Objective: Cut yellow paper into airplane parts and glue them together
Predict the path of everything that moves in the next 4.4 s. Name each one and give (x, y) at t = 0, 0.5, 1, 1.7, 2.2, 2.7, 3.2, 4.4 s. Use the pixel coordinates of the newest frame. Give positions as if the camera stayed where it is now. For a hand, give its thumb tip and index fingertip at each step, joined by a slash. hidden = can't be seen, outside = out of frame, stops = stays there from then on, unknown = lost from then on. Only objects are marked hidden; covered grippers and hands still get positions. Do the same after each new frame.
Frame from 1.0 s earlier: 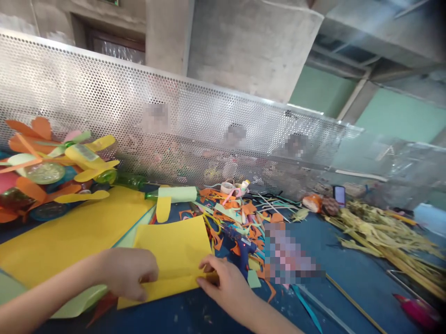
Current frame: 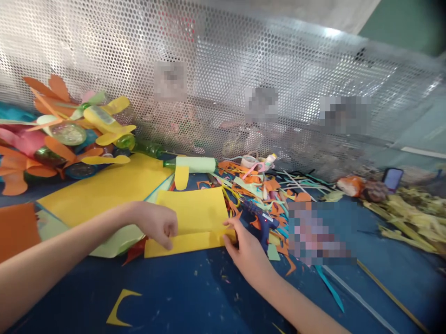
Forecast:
left hand: (169, 246)/(159, 239) (174, 258)/(172, 252) (166, 247)/(160, 251) (168, 251)/(165, 242) (166, 248)/(165, 244) (189, 244)/(196, 231) (194, 315)/(204, 256) (192, 312)/(201, 252)
right hand: (228, 236)/(224, 226) (228, 237)/(221, 232) (221, 236)/(223, 235) (218, 234)/(222, 234) (218, 234)/(223, 234) (218, 236)/(221, 234) (218, 235)/(224, 238) (216, 236)/(221, 239)

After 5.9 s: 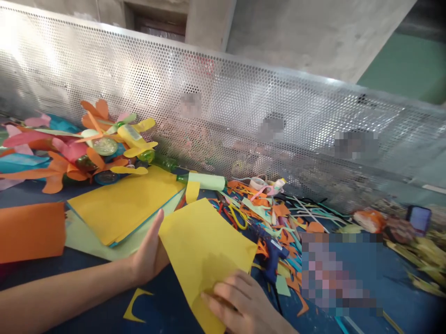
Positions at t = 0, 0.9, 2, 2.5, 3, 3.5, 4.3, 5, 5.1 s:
small yellow paper sheet: (206, 258) (207, 255) (198, 249) (198, 239) hidden hidden (160, 202) stops
small light green paper rectangle: (257, 210) (257, 210) (257, 210) (257, 210) (257, 210) (250, 204) (223, 238) (217, 259) (211, 254)
left hand: (165, 213)/(197, 218) (184, 227)/(195, 228) (183, 225)/(187, 224) (179, 222)/(185, 219) unknown
right hand: (220, 303)/(205, 298) (221, 296)/(202, 283) (225, 287)/(209, 268) (230, 272)/(222, 247) (233, 260)/(224, 243) (249, 211)/(248, 215) (234, 234)/(230, 223) (224, 263)/(221, 267) (219, 265)/(215, 265)

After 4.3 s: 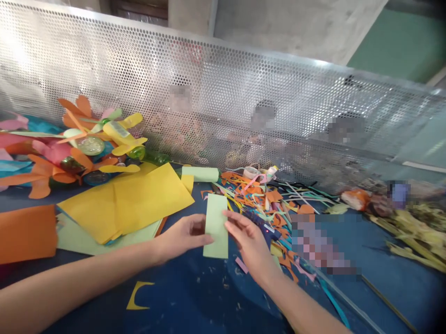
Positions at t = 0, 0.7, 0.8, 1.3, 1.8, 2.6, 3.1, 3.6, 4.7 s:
small light green paper rectangle: (216, 226) (212, 245) (206, 241) (212, 235) (213, 237) (212, 237) (205, 235) (211, 231) (210, 233)
left hand: (216, 237)/(221, 227) (198, 217)/(202, 216) (202, 222)/(204, 216) (208, 236)/(217, 229) (207, 237)/(218, 231) (206, 235)/(217, 232) (200, 219)/(204, 221) (202, 224)/(213, 227) (207, 230)/(205, 246)
right hand: (226, 222)/(222, 212) (218, 249)/(215, 253) (214, 252)/(210, 252) (218, 237)/(220, 242) (219, 236)/(226, 244) (218, 236)/(224, 243) (213, 250)/(210, 247) (216, 241)/(221, 246) (216, 238)/(224, 247)

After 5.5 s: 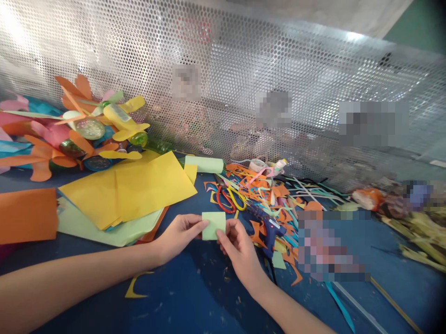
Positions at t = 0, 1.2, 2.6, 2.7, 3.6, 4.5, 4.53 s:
small light green paper rectangle: (213, 225) (212, 223) (208, 239) (209, 236) (212, 235) (212, 231) (212, 231)
left hand: (210, 222)/(212, 235) (210, 223)/(214, 220) (206, 216)/(205, 218) (205, 214)/(205, 211) (201, 218)/(207, 204) unknown
right hand: (220, 231)/(224, 233) (219, 232)/(220, 233) (213, 242)/(213, 240) (214, 241)/(212, 232) (222, 242)/(207, 231) (219, 240)/(210, 227) (219, 240)/(211, 227)

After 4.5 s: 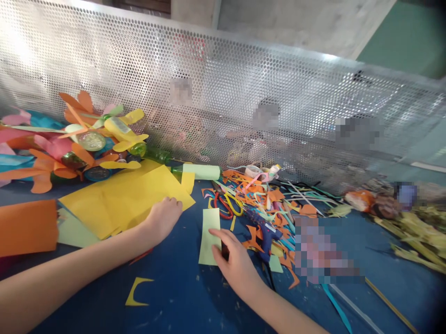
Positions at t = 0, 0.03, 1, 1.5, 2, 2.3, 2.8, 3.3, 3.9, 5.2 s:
small yellow paper sheet: (153, 195) (153, 195) (181, 222) (185, 231) (184, 239) (200, 238) (209, 206) (200, 232) (201, 227) (201, 228)
small light green paper rectangle: (210, 237) (210, 236) (235, 197) stops
right hand: (217, 246)/(208, 233) (217, 246)/(209, 233) (259, 201)/(260, 190) (212, 282)/(209, 261) (213, 291)/(205, 277) (242, 252)/(222, 236) (252, 244)/(229, 225) (230, 266)/(228, 263) (233, 251)/(236, 240) (233, 251)/(228, 250)

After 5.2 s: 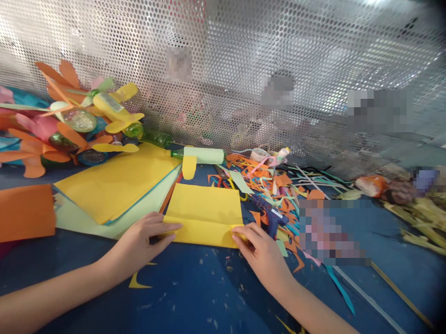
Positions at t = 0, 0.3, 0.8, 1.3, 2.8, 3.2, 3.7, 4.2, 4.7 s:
left hand: (172, 232)/(182, 226) (172, 232)/(182, 227) (170, 231)/(181, 217) (156, 237)/(171, 207) (169, 234)/(178, 219) (169, 233)/(178, 229) (170, 234)/(179, 232) (169, 236)/(180, 233) (171, 248)/(196, 248)
right hand: (238, 236)/(232, 235) (238, 237)/(231, 235) (238, 237)/(230, 236) (245, 250)/(239, 226) (235, 237)/(239, 226) (235, 237)/(238, 228) (236, 237)/(238, 235) (235, 238)/(240, 245) (236, 238)/(241, 246)

